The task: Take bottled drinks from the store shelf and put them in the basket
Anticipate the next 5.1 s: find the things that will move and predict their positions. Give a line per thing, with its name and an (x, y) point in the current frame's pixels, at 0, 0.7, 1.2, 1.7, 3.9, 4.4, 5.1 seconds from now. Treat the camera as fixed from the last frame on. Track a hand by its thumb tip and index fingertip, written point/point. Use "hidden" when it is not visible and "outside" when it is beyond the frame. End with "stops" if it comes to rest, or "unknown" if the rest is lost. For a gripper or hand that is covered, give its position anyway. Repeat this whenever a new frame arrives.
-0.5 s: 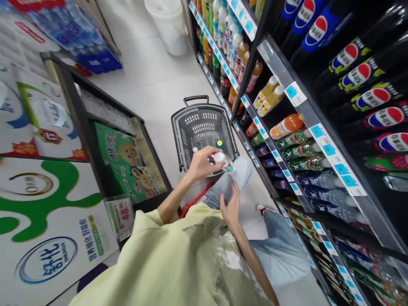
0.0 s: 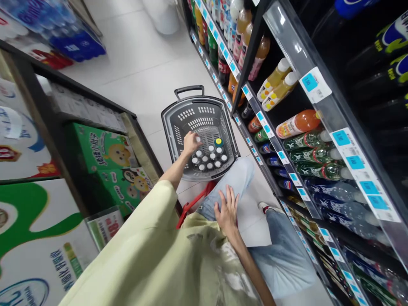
clear bottle with green label and white cap: (196, 141) (202, 148) (214, 161) hidden hidden hidden hidden
teal bottle with yellow cap: outside outside outside outside (321, 290) (315, 291) (292, 272)
left hand: (200, 143)/(198, 137) (203, 147)/(204, 145) (218, 159)/(219, 155) (242, 176)/(241, 161) unknown
right hand: (218, 203)/(219, 191) (215, 204)/(217, 191) (212, 200)/(215, 186) (298, 209)/(297, 204) outside/(327, 265) outside/(328, 263) (287, 257)/(310, 247)

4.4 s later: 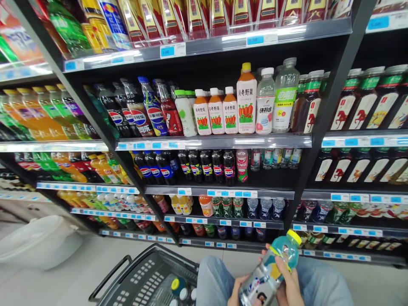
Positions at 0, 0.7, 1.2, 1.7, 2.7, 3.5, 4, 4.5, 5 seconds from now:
teal bottle with yellow cap: (269, 274) (259, 286) outside (172, 305) (157, 290) (173, 272) (171, 275) stops
right hand: (275, 255)/(269, 247) (248, 280)/(263, 252) outside/(230, 274) outside outside outside outside (256, 162)/(260, 152) (256, 154)/(258, 147)

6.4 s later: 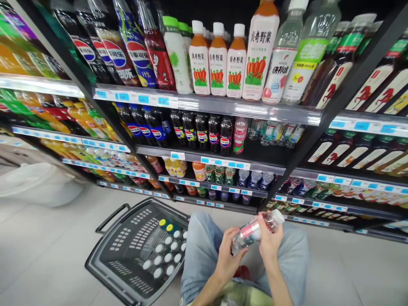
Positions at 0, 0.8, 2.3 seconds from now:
clear bottle with pink label and white cap: (256, 231) (261, 235) (168, 243)
left hand: (246, 246)/(241, 231) (240, 246)/(247, 240) (160, 240)/(157, 242)
right hand: (259, 215)/(267, 212) (270, 211)/(268, 213) (201, 285)/(196, 249)

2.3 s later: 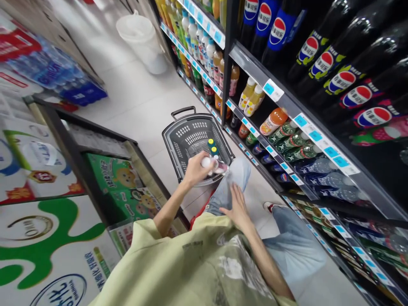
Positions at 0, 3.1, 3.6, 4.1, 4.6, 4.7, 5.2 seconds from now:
clear bottle with yellow label and white cap: outside outside outside outside outside outside (360, 238)
left hand: (214, 161)/(211, 160) (236, 169)/(236, 165) (237, 170)/(237, 166) (238, 170)/(238, 166) (277, 203)/(283, 192) (303, 220)/(310, 197) (322, 229)/(329, 236)

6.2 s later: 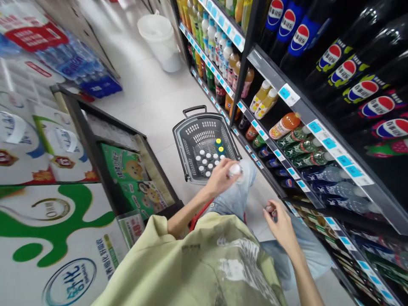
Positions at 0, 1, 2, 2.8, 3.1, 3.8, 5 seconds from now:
clear bottle with yellow label and white cap: (233, 171) (210, 153) hidden hidden hidden hidden hidden
black Pepsi bottle with pink label: (389, 128) (389, 128) (389, 128) (389, 128) (387, 112) (377, 186) (299, 228)
left hand: (239, 174)/(240, 165) (212, 149)/(214, 146) (234, 180)/(233, 173) (238, 181)/(244, 172) (234, 179)/(240, 169) (244, 189)/(251, 176) (264, 244)/(287, 230)
right hand: (266, 211)/(267, 204) (294, 251)/(295, 252) (294, 237)/(293, 235) (389, 150)/outside outside (383, 183)/outside (400, 280)/(381, 235)

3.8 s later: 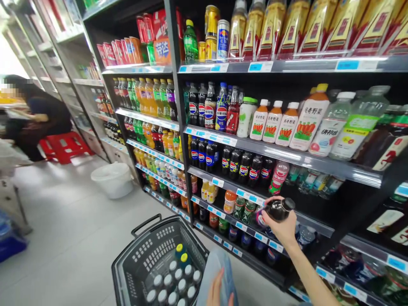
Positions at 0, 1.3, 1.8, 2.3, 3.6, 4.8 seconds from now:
black Pepsi bottle with pink label: (274, 212) (266, 285) (269, 279) outside (158, 263) (178, 239)
left hand: (227, 295)/(227, 268) outside/(267, 303) outside/(256, 278) (241, 284)/(249, 279) (162, 256)/(160, 253) (180, 230)/(178, 229)
right hand: (262, 209)/(269, 203) (279, 256)/(275, 238) (276, 252)/(277, 239) outside/(250, 273) outside/(206, 305) outside/(204, 303)

